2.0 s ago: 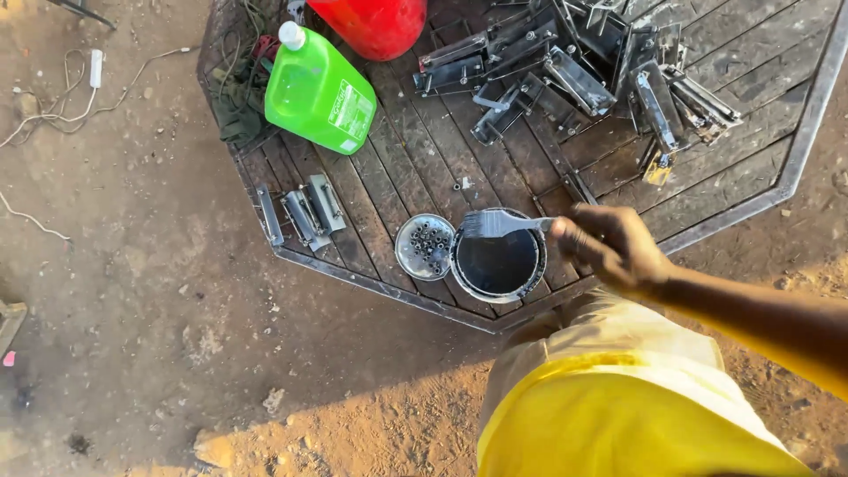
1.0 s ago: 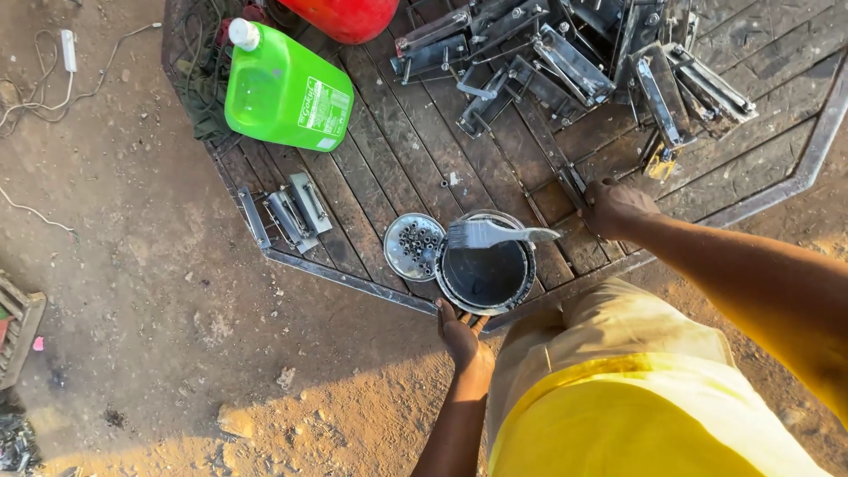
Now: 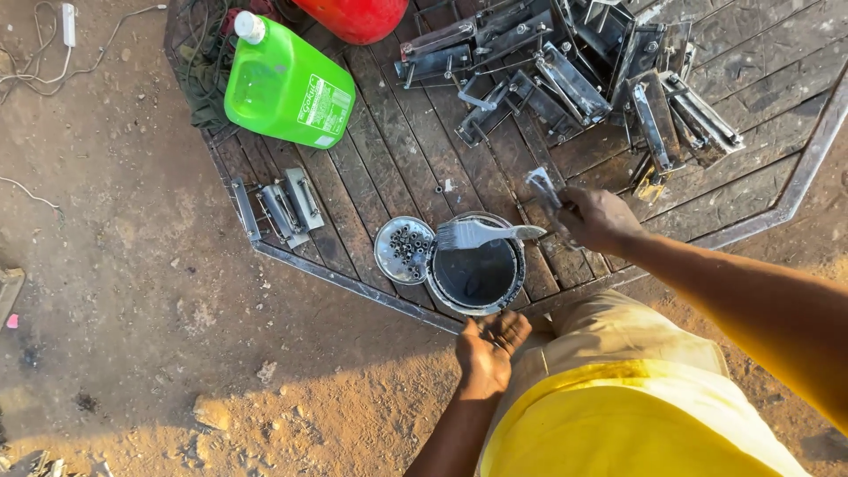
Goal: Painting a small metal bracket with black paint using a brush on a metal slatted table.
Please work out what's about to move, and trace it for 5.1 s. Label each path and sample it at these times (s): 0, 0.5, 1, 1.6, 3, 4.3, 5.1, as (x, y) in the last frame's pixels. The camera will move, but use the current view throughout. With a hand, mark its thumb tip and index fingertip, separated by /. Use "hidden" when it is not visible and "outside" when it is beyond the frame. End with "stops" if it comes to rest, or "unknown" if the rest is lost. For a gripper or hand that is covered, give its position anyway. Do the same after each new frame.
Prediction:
gray paintbrush: (482, 233) (482, 233) (482, 233) (482, 233) (482, 233) (477, 229) (477, 257)
metal angle bracket with holes: (551, 203) (482, 158) (440, 193) (332, 245) (412, 301) (395, 313) (393, 337)
thin metal strip with bolts: hidden hidden hidden (445, 161) (458, 187) stops
left hand: (470, 317)/(491, 313) (497, 212)/(486, 200) (436, 206)/(430, 212) (373, 261)/(384, 269) (407, 347)/(413, 334) (384, 339)/(406, 341) (388, 361)/(411, 363)
right hand: (561, 208)/(559, 205) (483, 144)/(471, 149) (443, 174)/(432, 175) (450, 177)/(452, 174) (442, 251)/(452, 271) (515, 228)/(520, 226) (477, 263)/(482, 251)

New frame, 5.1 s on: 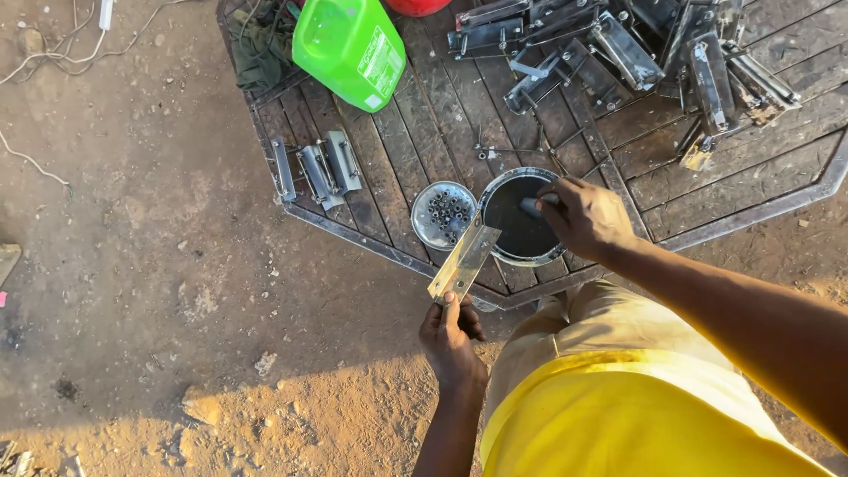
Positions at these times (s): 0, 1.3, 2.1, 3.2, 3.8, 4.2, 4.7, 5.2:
gray paintbrush: (537, 205) (516, 221) (500, 215) (470, 166) (463, 163) (491, 172) (477, 177) (489, 181)
metal angle bracket with holes: (464, 261) (479, 239) (480, 239) (484, 218) stops
left hand: (448, 296)/(471, 301) (461, 272)/(479, 279) (451, 253)/(463, 266) (442, 223)/(451, 238) (438, 212)/(451, 231) (436, 217)/(448, 230) stops
right hand: (541, 206)/(544, 197) (541, 184)/(540, 197) (536, 191)/(529, 191) (478, 159)/(477, 152) (473, 152)/(471, 150) (506, 161)/(503, 158) (501, 171)/(495, 163) (513, 170)/(507, 164)

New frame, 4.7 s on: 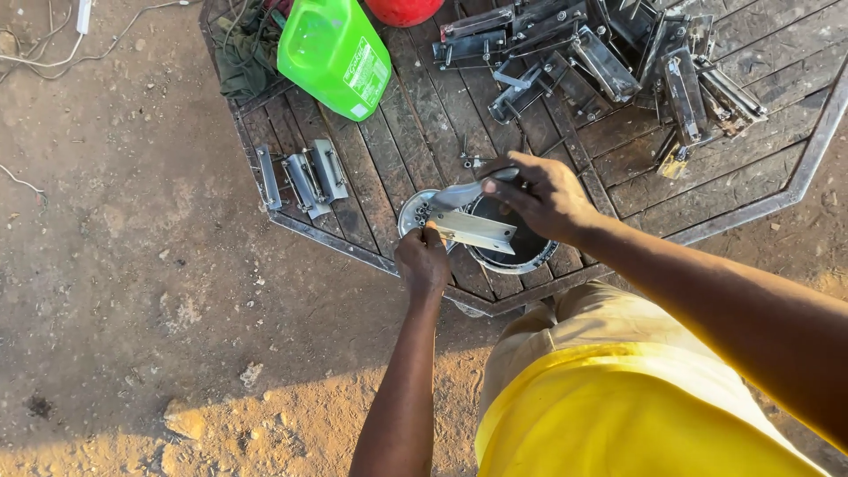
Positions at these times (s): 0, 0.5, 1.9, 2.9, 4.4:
gray paintbrush: (466, 192) (478, 196) (506, 212) (501, 204) (529, 184)
metal angle bracket with holes: (474, 231) (476, 229) (469, 221) (465, 211) (457, 214)
left hand: (427, 229)/(440, 245) (426, 233)/(440, 247) (448, 248)/(460, 257) (440, 238)/(450, 249) (433, 245)/(445, 254)
right hand: (489, 186)/(484, 179) (501, 185)/(495, 179) (530, 172)/(531, 186) (530, 165)/(530, 182) (567, 150)/(564, 161)

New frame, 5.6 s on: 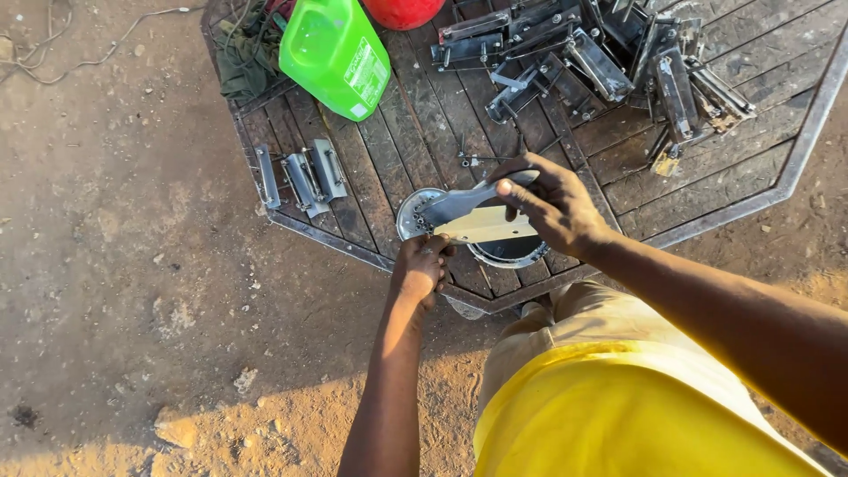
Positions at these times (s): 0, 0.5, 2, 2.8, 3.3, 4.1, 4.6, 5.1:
gray paintbrush: (466, 200) (502, 209) (521, 209) (520, 183) (535, 188) (482, 222) (484, 215) (500, 209)
metal angle bracket with holes: (485, 225) (474, 226) (463, 226) (469, 232) (472, 236) (470, 240) (474, 239) (463, 248)
left hand: (447, 234)/(452, 249) (441, 234)/(446, 250) (432, 249)/(420, 245) (433, 255)/(434, 262) (433, 259)/(435, 271) (437, 258)/(438, 263) (439, 258)/(437, 262) (436, 265)/(434, 272)
right hand: (501, 185)/(493, 178) (521, 198)/(518, 194) (526, 195)/(534, 191) (558, 149)/(552, 164) (562, 150)/(561, 165) (508, 178)/(507, 190) (508, 173)/(509, 185) (525, 168)/(526, 181)

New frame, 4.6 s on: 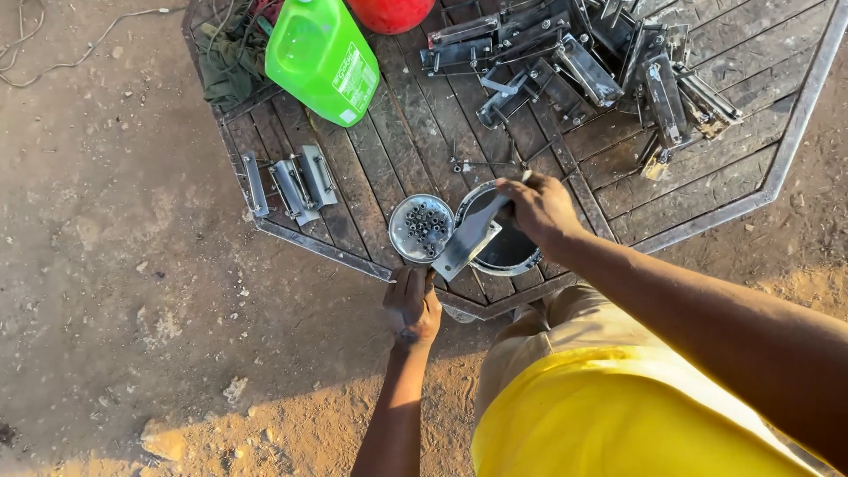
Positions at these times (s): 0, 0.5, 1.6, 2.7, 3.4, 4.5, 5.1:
gray paintbrush: (477, 225) (493, 219) (479, 206) (517, 212) (525, 209) (521, 199) (511, 216)
metal angle bracket with holes: (468, 250) (457, 260) (467, 256) (461, 259) (465, 255) (469, 268) (469, 266)
left hand: (432, 271)/(431, 274) (429, 277)/(427, 283) (436, 276)/(437, 285) (422, 283)/(427, 285) (426, 283)/(432, 276) (451, 300)/(447, 299) (450, 292)/(445, 290)
right hand: (500, 183)/(502, 195) (518, 178)/(519, 190) (508, 176)/(507, 190) (530, 199)/(528, 198) (545, 188)/(544, 192) (548, 180)/(545, 186) (527, 193)/(530, 195)

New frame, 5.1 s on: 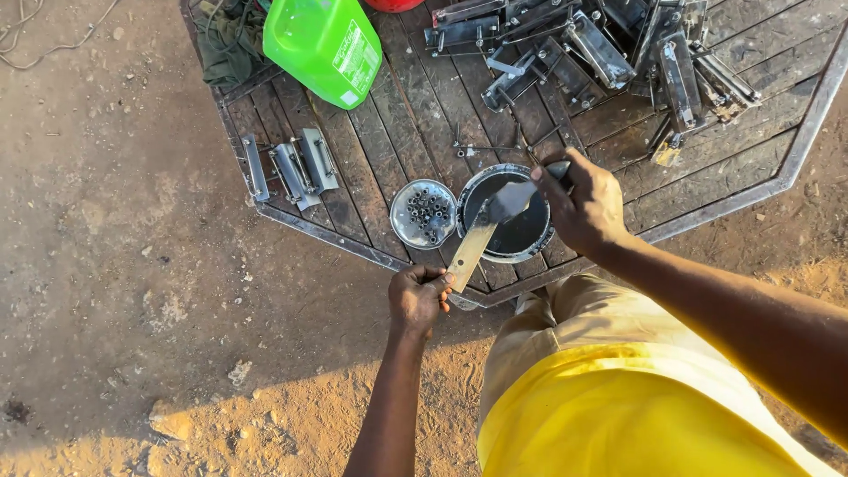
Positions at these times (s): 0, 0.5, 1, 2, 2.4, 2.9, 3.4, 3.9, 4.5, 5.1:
gray paintbrush: (517, 196) (516, 187) (481, 226) (489, 224) (494, 217) (492, 217) (513, 194) (537, 174) (507, 184) (510, 194)
metal angle bracket with holes: (472, 249) (476, 245) (467, 251) (471, 245) (470, 245) (470, 247) (471, 245) (473, 242) (447, 251) (452, 234)
left hand: (452, 275)/(447, 273) (450, 274)/(447, 271) (446, 274)/(444, 269) (450, 269)/(445, 267) (449, 269)/(444, 269) (452, 270)/(448, 267) (451, 271)/(447, 268) (450, 273)/(446, 271) (430, 293)/(427, 293) (436, 288)/(436, 284)
right hand: (533, 172)/(536, 174) (522, 177)/(524, 175) (500, 217)/(496, 215) (509, 192)/(507, 198) (515, 189)/(513, 193) (510, 179)/(511, 184) (542, 160)/(540, 169) (573, 146)/(571, 158) (534, 183)/(548, 180) (554, 168)/(556, 170)

